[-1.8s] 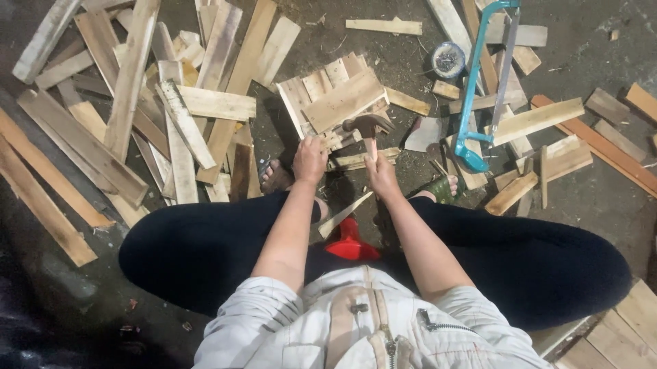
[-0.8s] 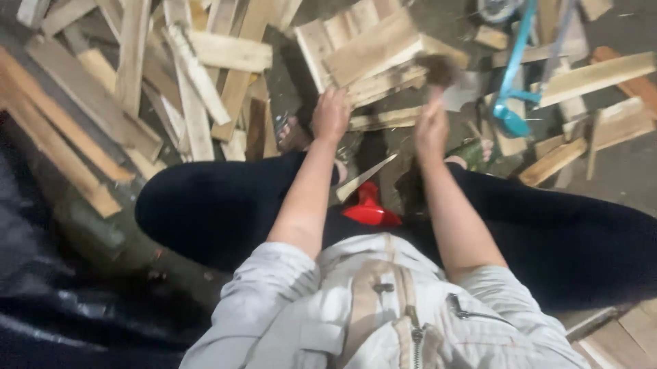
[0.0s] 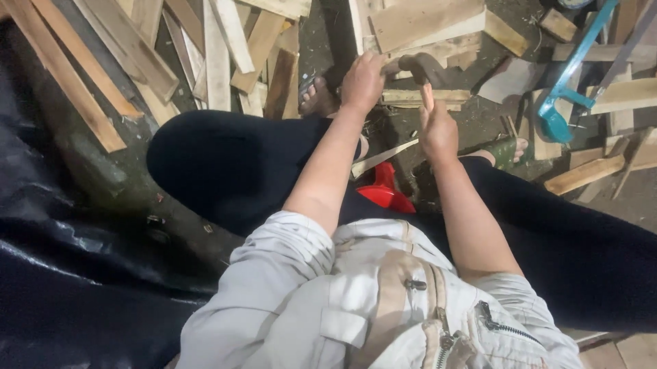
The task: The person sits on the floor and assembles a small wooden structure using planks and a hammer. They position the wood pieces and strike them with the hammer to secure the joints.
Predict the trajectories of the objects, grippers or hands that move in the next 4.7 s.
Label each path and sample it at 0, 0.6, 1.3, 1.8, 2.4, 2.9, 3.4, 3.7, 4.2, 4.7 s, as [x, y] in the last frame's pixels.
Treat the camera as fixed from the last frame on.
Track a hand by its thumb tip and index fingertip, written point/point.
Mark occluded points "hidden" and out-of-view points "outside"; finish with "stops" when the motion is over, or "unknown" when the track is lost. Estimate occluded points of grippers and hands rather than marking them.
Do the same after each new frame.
claw hammer: [430, 115] [438, 112] [450, 107] [466, 103] [440, 104] [442, 99] [454, 100] [440, 103] [435, 107] [428, 109]
right hand: [424, 112]/[433, 110] [439, 98]/[429, 111] [444, 98]/[434, 113] [464, 90]/[457, 98] [436, 93]/[433, 89] [437, 95]/[445, 83] [437, 102]/[439, 103] [432, 96]/[436, 93] [424, 98]/[434, 89] [421, 103]/[430, 107]

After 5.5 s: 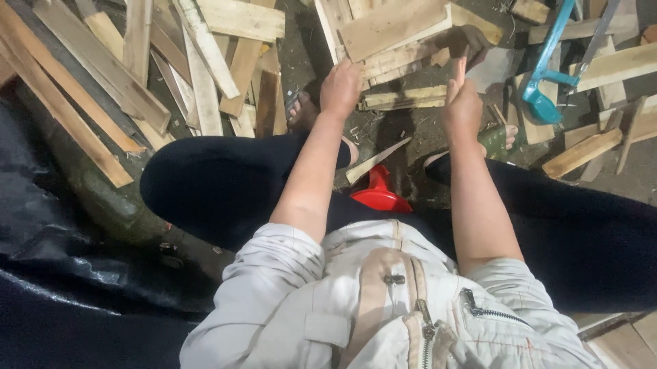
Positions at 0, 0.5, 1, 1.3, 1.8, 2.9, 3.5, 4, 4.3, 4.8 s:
claw hammer: [458, 92] [459, 99] [475, 100] [461, 110] [440, 126] [446, 132] [444, 128] [438, 139] stops
wide brown plank: [392, 26] [392, 26] [392, 26] [392, 26] [392, 26] [392, 26] [392, 26] [393, 33] [401, 35] [402, 35]
left hand: [356, 82]/[360, 70] [360, 83]/[358, 79] [340, 62]/[338, 63] [335, 61]/[336, 56] [334, 61]/[337, 54] [341, 58]/[336, 56] [332, 58]/[331, 63] [330, 60]/[333, 65] [327, 61]/[328, 65] [328, 58]/[329, 61]
right hand: [453, 85]/[457, 93] [454, 83]/[456, 89] [468, 90]/[484, 82] [454, 100]/[471, 96] [438, 114]/[457, 108] [448, 123]/[465, 115] [448, 120]/[466, 113] [404, 47]/[398, 11] [397, 41]/[386, 4] [393, 60]/[374, 20]

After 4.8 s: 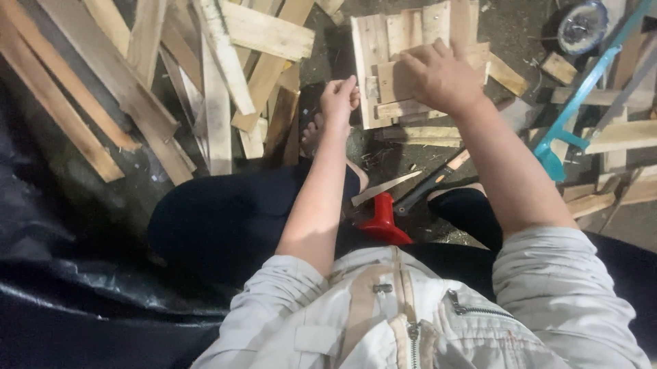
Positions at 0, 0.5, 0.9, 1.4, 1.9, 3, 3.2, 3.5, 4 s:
wide brown plank: [431, 73] [443, 60] [444, 50] [440, 44] stops
narrow speckled wooden slat: [413, 107] [413, 107] [413, 107] [413, 107] [413, 107] [434, 99] [434, 98] [431, 97] [426, 101]
left hand: [352, 80]/[352, 83] [349, 82]/[349, 85] [348, 80]/[349, 84] [349, 84]/[348, 88] [350, 85]/[349, 89] [377, 109]/[371, 112] stops
right hand: [415, 92]/[403, 53] [405, 40]/[406, 45] [474, 49]/[486, 15] [481, 90]/[480, 70] [478, 76]/[493, 55] [481, 95]/[485, 85] [478, 94]/[481, 86] [476, 97]/[479, 85] [473, 100]/[475, 94]

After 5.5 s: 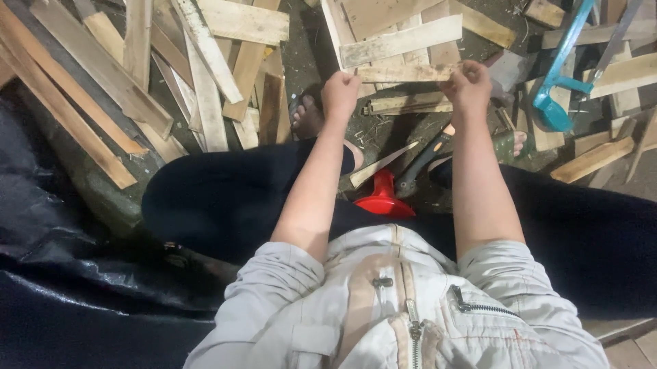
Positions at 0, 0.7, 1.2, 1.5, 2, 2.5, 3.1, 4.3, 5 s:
narrow speckled wooden slat: [407, 74] [398, 72] [395, 73] [388, 72] [389, 76] [388, 74] [386, 78] [404, 65] [415, 86]
left hand: [356, 80]/[353, 83] [360, 82]/[353, 69] [362, 85]/[350, 69] [361, 83]/[349, 69] [361, 87]/[348, 71] [362, 87]/[348, 71] [374, 85]/[353, 85] [415, 59]/[414, 61] [424, 64]/[427, 93]
right hand: [455, 72]/[461, 63] [444, 87]/[447, 61] [434, 94]/[443, 81] [423, 92]/[422, 74] [422, 93]/[422, 79] [428, 93]/[423, 78] [419, 100]/[420, 81] [424, 83]/[402, 100] [445, 70]/[433, 68]

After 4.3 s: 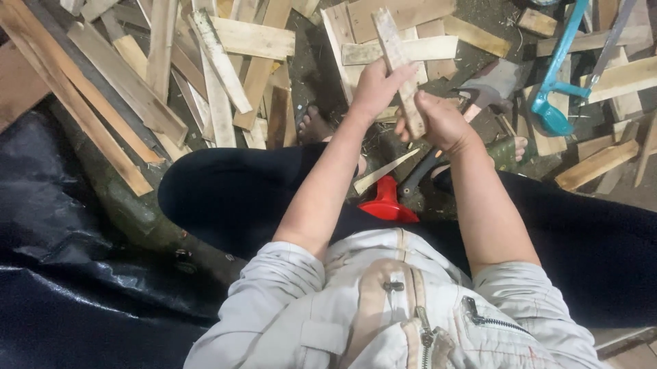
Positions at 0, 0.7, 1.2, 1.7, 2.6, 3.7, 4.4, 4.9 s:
claw hammer: [436, 154] [436, 154] [436, 154] [436, 154] [476, 124] [429, 113] [449, 99] [454, 105]
narrow speckled wooden slat: [399, 74] [410, 93] [378, 102] [388, 98] [383, 87] [380, 88] [381, 87] [381, 72]
left hand: [410, 67]/[409, 70] [417, 72]/[422, 99] [389, 94]/[385, 87] [397, 91]/[397, 85] [381, 94]/[374, 99] [382, 87]/[372, 109] [381, 91]/[368, 108] [379, 57]/[397, 64]
right hand: [419, 90]/[399, 107] [442, 78]/[429, 76] [583, 35]/[557, 35] [507, 82]/[497, 89] [473, 104]/[471, 105] [424, 112]/[430, 104] [444, 92]/[442, 85] [448, 103]/[448, 92]

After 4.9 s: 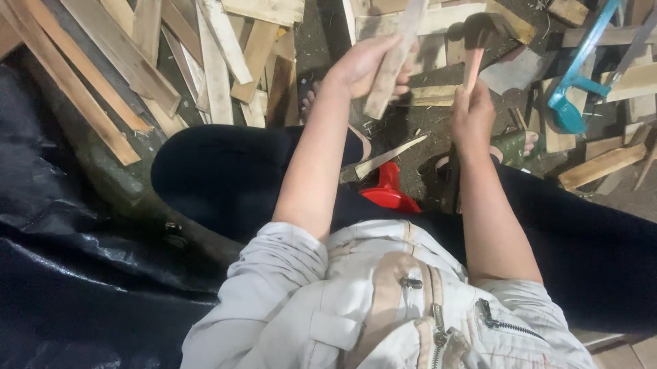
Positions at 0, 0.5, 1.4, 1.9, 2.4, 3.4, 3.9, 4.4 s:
claw hammer: [466, 97] [455, 105] [456, 105] [456, 106] [456, 105] [459, 105] [492, 111] [603, 108]
narrow speckled wooden slat: [396, 53] [424, 37] [421, 32] [408, 39] [418, 46] [420, 50] [418, 67] [425, 58]
left hand: [397, 37]/[414, 47] [418, 15]/[439, 4] [407, 3]/outside [420, 20]/[419, 2] [433, 24]/[439, 20] [434, 46]/[436, 34] [416, 59]/[423, 63] [428, 68]/[434, 55]
right hand: [461, 94]/[462, 83] [450, 104]/[455, 86] [451, 103]/[457, 86] [452, 104]/[457, 86] [451, 103]/[456, 86] [452, 103]/[456, 85] [487, 107]/[512, 66] [614, 132]/[598, 72]

